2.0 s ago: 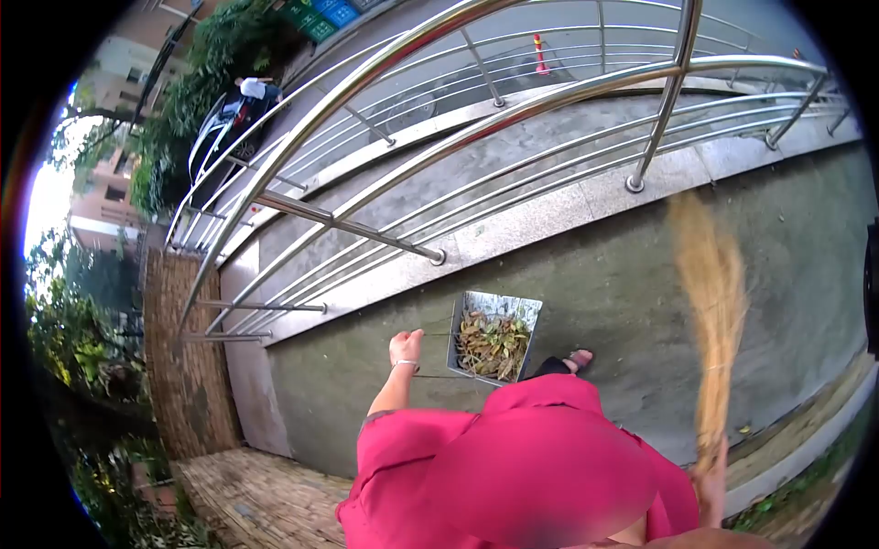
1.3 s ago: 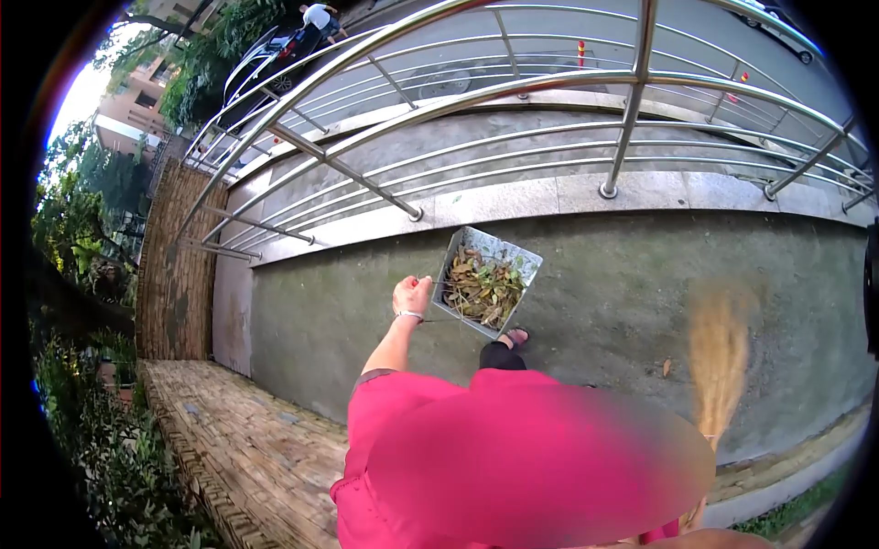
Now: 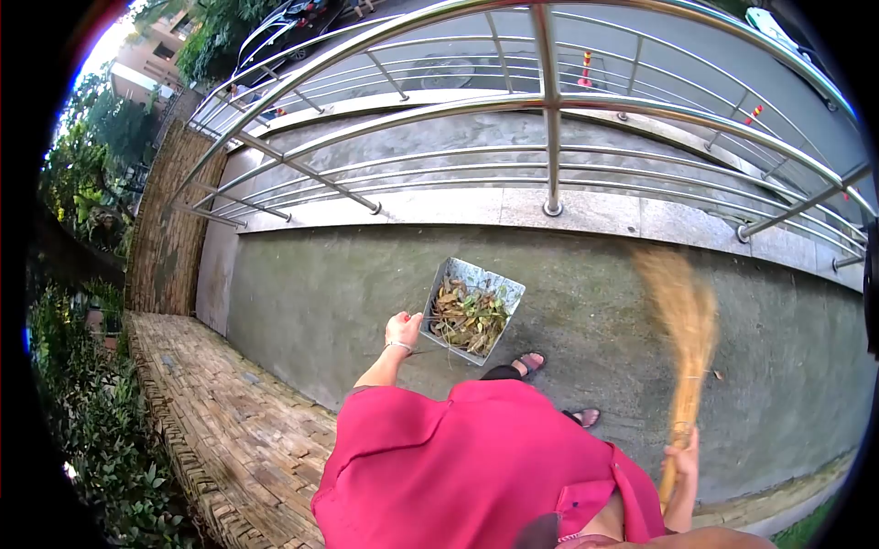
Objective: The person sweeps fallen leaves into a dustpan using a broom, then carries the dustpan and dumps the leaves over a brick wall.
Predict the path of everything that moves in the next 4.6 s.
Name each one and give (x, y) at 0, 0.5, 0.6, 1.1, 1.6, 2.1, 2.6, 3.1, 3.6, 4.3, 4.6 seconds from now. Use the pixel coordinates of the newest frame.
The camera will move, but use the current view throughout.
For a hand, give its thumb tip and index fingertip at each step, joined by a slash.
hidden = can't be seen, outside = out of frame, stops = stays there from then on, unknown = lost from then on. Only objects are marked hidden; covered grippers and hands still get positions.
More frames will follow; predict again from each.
straw broom with bamboo handle: (691, 368) (748, 436) (725, 438) (798, 440) (782, 384) (847, 422) (839, 439) (841, 374) (863, 345) hidden hidden
metal dustpan with red-grip wire handle: (471, 312) (570, 350) (594, 353) (699, 327) (731, 328) (765, 341) (784, 328) (809, 321) (818, 302) (866, 317) hidden
left hand: (420, 316)/(411, 326) (522, 327)/(505, 335) (548, 328)/(529, 334) (666, 323)/(647, 329) (718, 330)/(702, 332) (758, 322)/(756, 335) (776, 298)/(774, 306) (805, 313)/(796, 322) (814, 297)/(807, 304) (868, 307)/(864, 311) unknown
right hand: (669, 453)/(694, 426) (709, 513)/(736, 490) (699, 515)/(724, 492) (767, 490)/(782, 475) (775, 458)/(791, 431) (834, 446)/(840, 439) (820, 488)/(826, 479) (833, 443)/(841, 425) (858, 389)/(861, 377) unknown

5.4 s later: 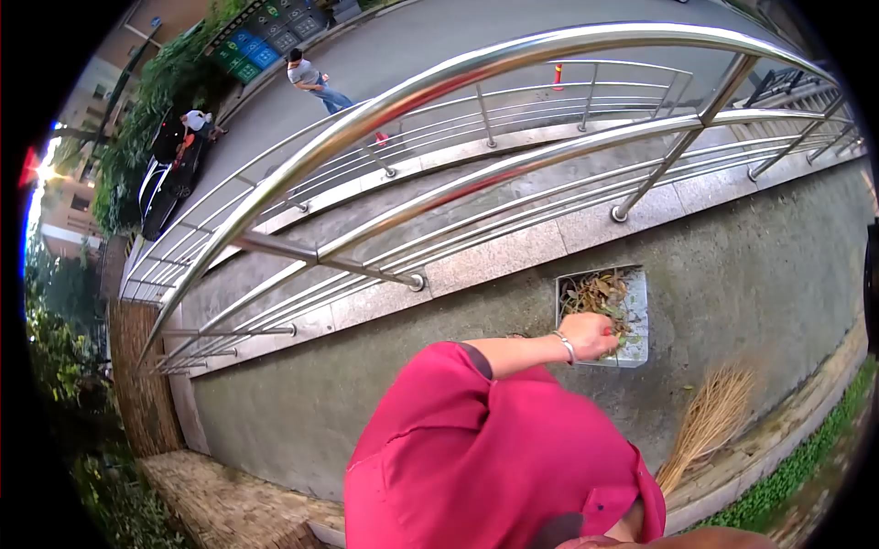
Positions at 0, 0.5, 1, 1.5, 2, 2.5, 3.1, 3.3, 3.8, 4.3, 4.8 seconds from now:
straw broom with bamboo handle: (691, 446) (681, 440) (671, 433) outside (695, 489) (693, 498) (766, 407) (756, 450) (814, 401) (792, 427) (755, 473)
metal dustpan with red-grip wire handle: (602, 313) (587, 302) (617, 334) (635, 389) (672, 388) (704, 363) (729, 343) (735, 336) (748, 351) (704, 420) (631, 486)
left hand: (616, 340)/(600, 338) (616, 338)/(608, 334) (607, 338)/(591, 332) (627, 347)/(613, 342) (677, 326)/(665, 327) (697, 317)/(683, 316) (724, 310)/(713, 303) (723, 307)/(712, 300) (742, 332)/(735, 341) (670, 442)/(665, 456) (583, 524)/(584, 535)
right hand: (666, 474)/(675, 472) (647, 432)/(646, 438) (635, 469)/(627, 471) outside (670, 501)/(669, 496) (657, 527)/(656, 522) (740, 435)/(736, 435) (739, 463)/(733, 464) (797, 440)/(793, 434) (778, 460)/(779, 451) (755, 518)/(769, 491)

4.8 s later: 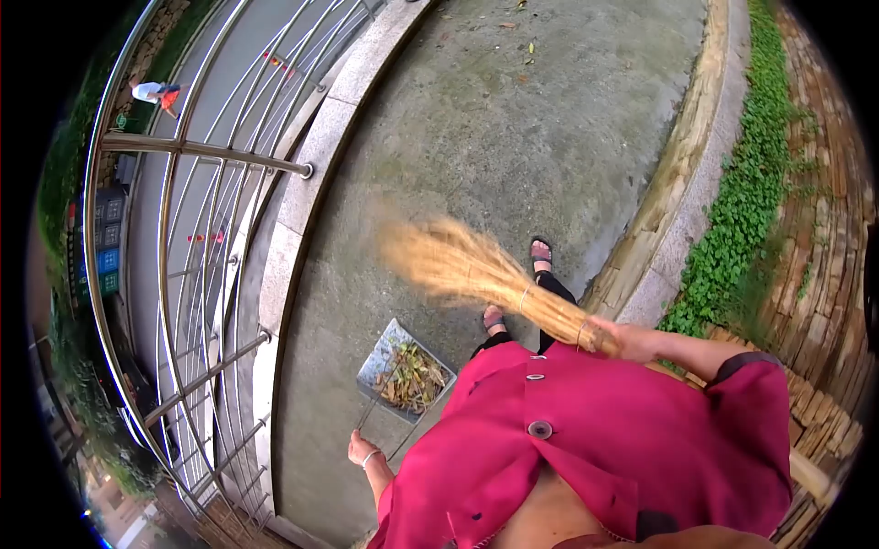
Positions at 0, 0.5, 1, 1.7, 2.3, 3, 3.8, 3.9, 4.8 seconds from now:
straw broom with bamboo handle: (522, 294) (630, 106) (561, 68) outside outside outside outside outside (567, 29)
metal dustpan with red-grip wire handle: (407, 373) (425, 347) (449, 182) (438, 50) outside outside outside outside (444, 1)
left hand: (356, 431)/(362, 440) (362, 438)/(376, 446) (365, 273)/(374, 285) (392, 75)/(389, 86) outside outside outside outside/(392, 1) outside/(391, 6)
right hand: (607, 351)/(589, 304) (680, 172)/(668, 133) (634, 121)/(608, 86) outside outside outside outside outside (605, 65)/(624, 53)

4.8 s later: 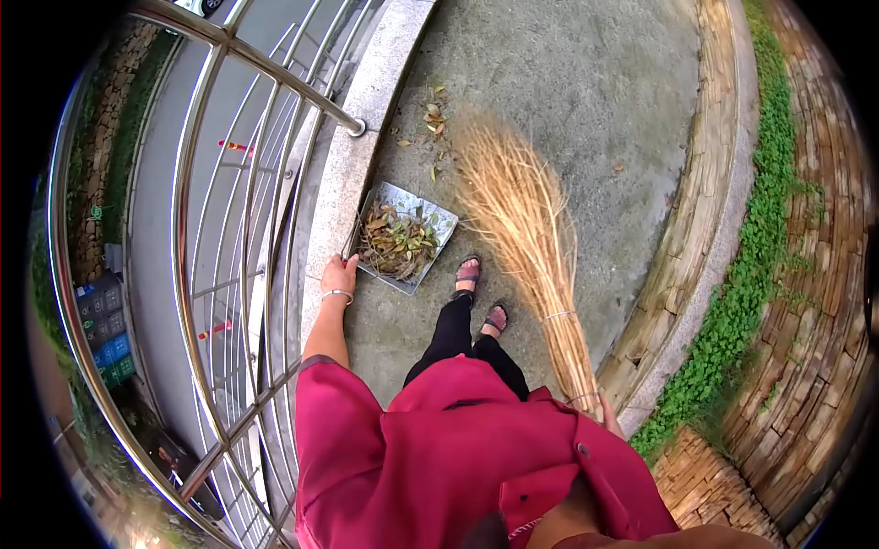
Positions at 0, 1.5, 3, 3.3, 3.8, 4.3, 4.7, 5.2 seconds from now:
straw broom with bamboo handle: (556, 313) (547, 250) (634, 297) (555, 347) (540, 366) (555, 338) (515, 348) (509, 278)
metal dustpan with red-grip wire handle: (402, 237) (376, 229) (395, 351) (383, 357) (368, 354) (362, 352) (358, 352) (352, 365)
left hand: (357, 257)/(343, 266) (346, 262)/(336, 274) (350, 388)/(342, 397) (351, 389)/(343, 394) (347, 388)/(340, 393) (344, 387)/(337, 391) (345, 388)/(338, 393) (341, 399)/(337, 403)
right hand: (579, 424)/(607, 385) (631, 348)/(620, 285) (617, 371)/(645, 346) (548, 464)/(574, 423) (533, 477)/(559, 440) (553, 471)/(576, 429) (538, 462)/(544, 413) (515, 403)/(533, 346)

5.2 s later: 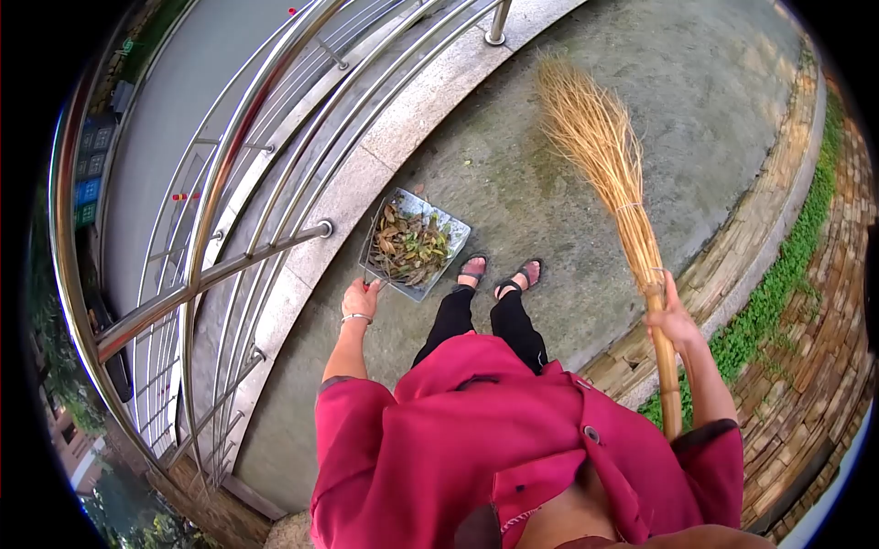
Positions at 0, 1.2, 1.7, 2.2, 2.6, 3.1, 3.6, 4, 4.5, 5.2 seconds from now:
straw broom with bamboo handle: (632, 220) (561, 332) (642, 409) (634, 474) (661, 480) (646, 489) (646, 489) (646, 489) hidden hidden
metal dustpan with red-grip wire handle: (413, 244) (396, 258) (438, 279) (528, 294) (604, 339) (577, 501) outside outside outside outside
left hand: (379, 281)/(366, 287) (369, 289)/(360, 297) (401, 294)/(384, 299) (496, 281)/(478, 273) (598, 318)/(582, 298) (605, 493)/(606, 492) outside outside outside outside
right hand: (649, 321)/(669, 274) (618, 471)/(630, 417) (637, 511)/(665, 470) (649, 518)/(654, 504) (659, 489)/(660, 483) (471, 477)/(488, 471) (375, 467)/(387, 467) (335, 516)/(334, 520) (312, 539)/(309, 517) (280, 545)/(275, 530)

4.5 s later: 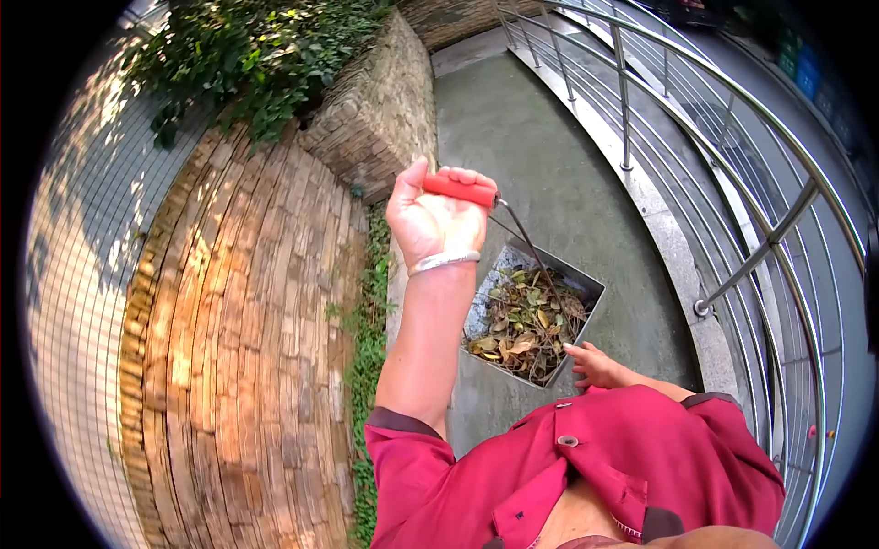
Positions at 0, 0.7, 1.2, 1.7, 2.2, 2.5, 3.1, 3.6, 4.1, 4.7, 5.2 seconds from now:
metal dustpan with red-grip wire handle: (529, 314) (477, 84) (470, 82) (453, 54) (435, 55) (423, 53) (411, 49) (403, 52) (406, 51) (405, 50) (391, 45)
left hand: (420, 161)/(434, 171) outside (424, 15)/(423, 15) (434, 63)/(430, 60) (424, 60)/(422, 60) (413, 59)/(411, 59) (402, 54)/(401, 53) (395, 57)/(394, 57) (393, 58)/(392, 58) (386, 71)/(386, 72) (384, 71)/(383, 72)
right hand: (566, 350)/(583, 347) (504, 139)/(523, 147) (493, 80)/(497, 81) (476, 52)/(474, 56) (455, 52)/(454, 55) (440, 50)/(441, 51) (426, 47)/(426, 48) (415, 49)/(416, 50) (415, 47)/(414, 48) (413, 46)/(413, 47) (399, 41)/(398, 42)

